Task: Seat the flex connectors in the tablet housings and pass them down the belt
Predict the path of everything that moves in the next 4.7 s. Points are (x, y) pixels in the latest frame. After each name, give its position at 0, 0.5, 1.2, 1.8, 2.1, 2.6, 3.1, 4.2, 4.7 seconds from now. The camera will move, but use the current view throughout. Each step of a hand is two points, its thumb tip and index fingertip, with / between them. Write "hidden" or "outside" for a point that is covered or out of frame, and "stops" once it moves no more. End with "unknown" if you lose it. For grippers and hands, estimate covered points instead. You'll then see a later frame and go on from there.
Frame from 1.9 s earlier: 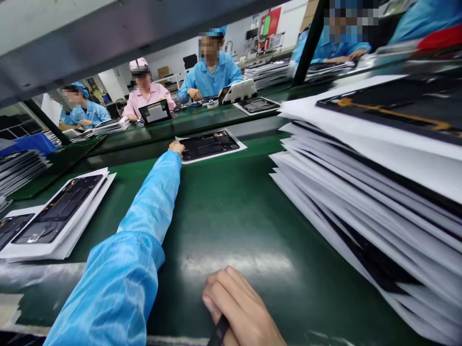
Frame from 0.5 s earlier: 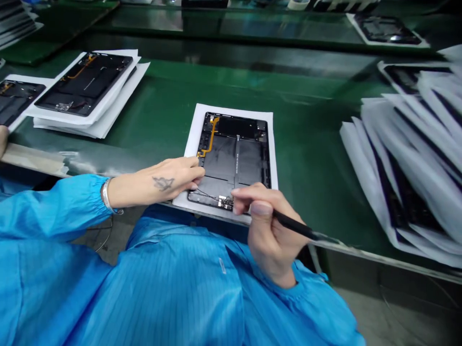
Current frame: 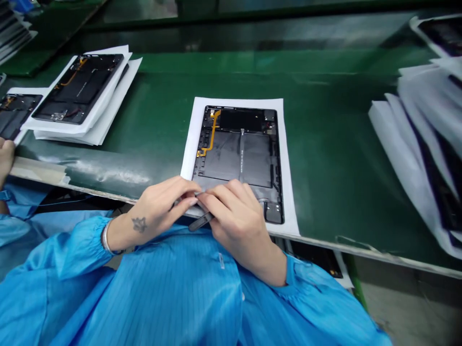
black tweezers: (204, 219) (208, 217) (200, 225) (218, 211) (231, 199) (224, 202) (218, 205) (241, 249) (234, 244)
black tablet housing on white sheet: (238, 163) (239, 163) (238, 161) (236, 158) (231, 156) (225, 155) (224, 157) (228, 160) (230, 160)
left hand: (192, 196)/(199, 194) (194, 190)/(194, 195) (183, 196)/(190, 194) (182, 204)/(191, 196) (193, 204)/(204, 179) (194, 206)/(202, 183) (194, 205)/(203, 184) (183, 202)/(196, 195) (181, 202)/(196, 195)
right hand: (207, 198)/(201, 205) (209, 195)/(200, 202) (204, 205)/(194, 195) (207, 219)/(208, 178) (226, 201)/(200, 190) (213, 200)/(200, 194) (201, 209)/(203, 204) (214, 241)/(207, 215) (220, 225)/(210, 210)

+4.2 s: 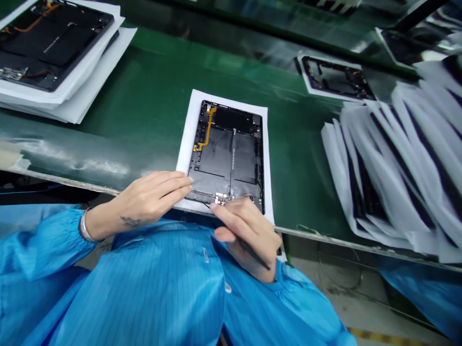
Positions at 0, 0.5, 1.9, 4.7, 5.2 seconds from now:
black tweezers: (242, 240) (228, 235) (266, 214) (262, 216) (278, 227)
black tablet housing on white sheet: (227, 157) (228, 157) (228, 155) outside outside
black tablet housing on white sheet: (336, 78) (336, 78) (336, 78) (298, 48) (284, 106)
left hand: (179, 196)/(192, 189) (177, 195)/(192, 189) (190, 194)/(194, 193) (286, 29)/(277, 21) (288, 128)/(284, 118)
right hand: (215, 233)/(208, 208) (213, 218)/(209, 204) (237, 204)/(228, 202) (260, 198)/(246, 204) unknown

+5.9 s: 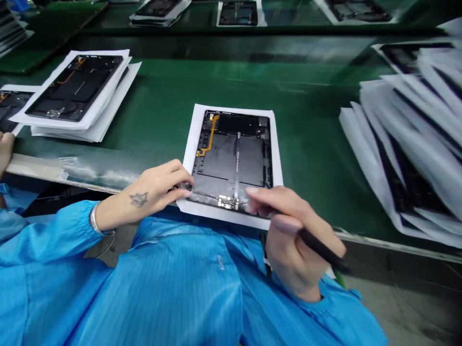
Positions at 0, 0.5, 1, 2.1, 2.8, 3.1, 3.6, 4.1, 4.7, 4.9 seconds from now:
black tweezers: (307, 237) (205, 213) (209, 209) (200, 221) (227, 191) hidden hidden hidden hidden hidden
black tablet housing on white sheet: (232, 160) (232, 156) (232, 155) (235, 155) (224, 154) stops
left hand: (188, 188)/(190, 187) (192, 189)/(194, 188) (194, 185)/(196, 185) (178, 202)/(193, 190) (191, 198)/(203, 178) stops
right hand: (272, 214)/(245, 192) (205, 190)/(199, 196) (204, 189)/(199, 196) (192, 209)/(192, 190) (220, 194)/(198, 184) (216, 195)/(202, 189) (213, 195)/(198, 190) (204, 196)/(198, 194) (197, 197)/(201, 199) (209, 193)/(197, 192)

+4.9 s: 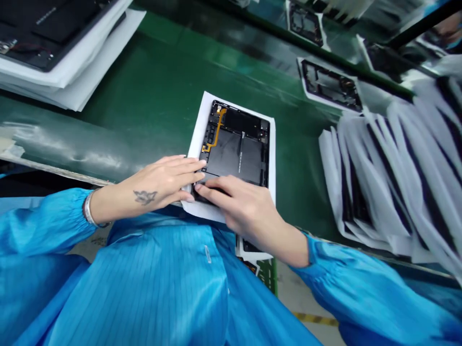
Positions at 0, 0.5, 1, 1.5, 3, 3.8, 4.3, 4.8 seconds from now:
black tweezers: hidden hidden hidden (282, 247) (241, 212) (265, 230) (267, 220) (264, 216)
black tablet housing on white sheet: (235, 156) (236, 160) (237, 155) (240, 160) (239, 159) (239, 160) (243, 159) (255, 165)
left hand: (190, 196)/(205, 177) (191, 196)/(206, 177) (190, 196)/(204, 177) (185, 196)/(202, 189) (184, 196)/(199, 192) (197, 195)/(205, 188) (176, 186)/(198, 185) (201, 150)/(200, 121)
right hand: (214, 195)/(199, 191) (211, 196)/(199, 190) (202, 199)/(202, 202) (262, 241)/(232, 205) (214, 200)/(205, 200) (237, 214)/(227, 211) (233, 205)/(224, 202) (241, 200)/(231, 198)

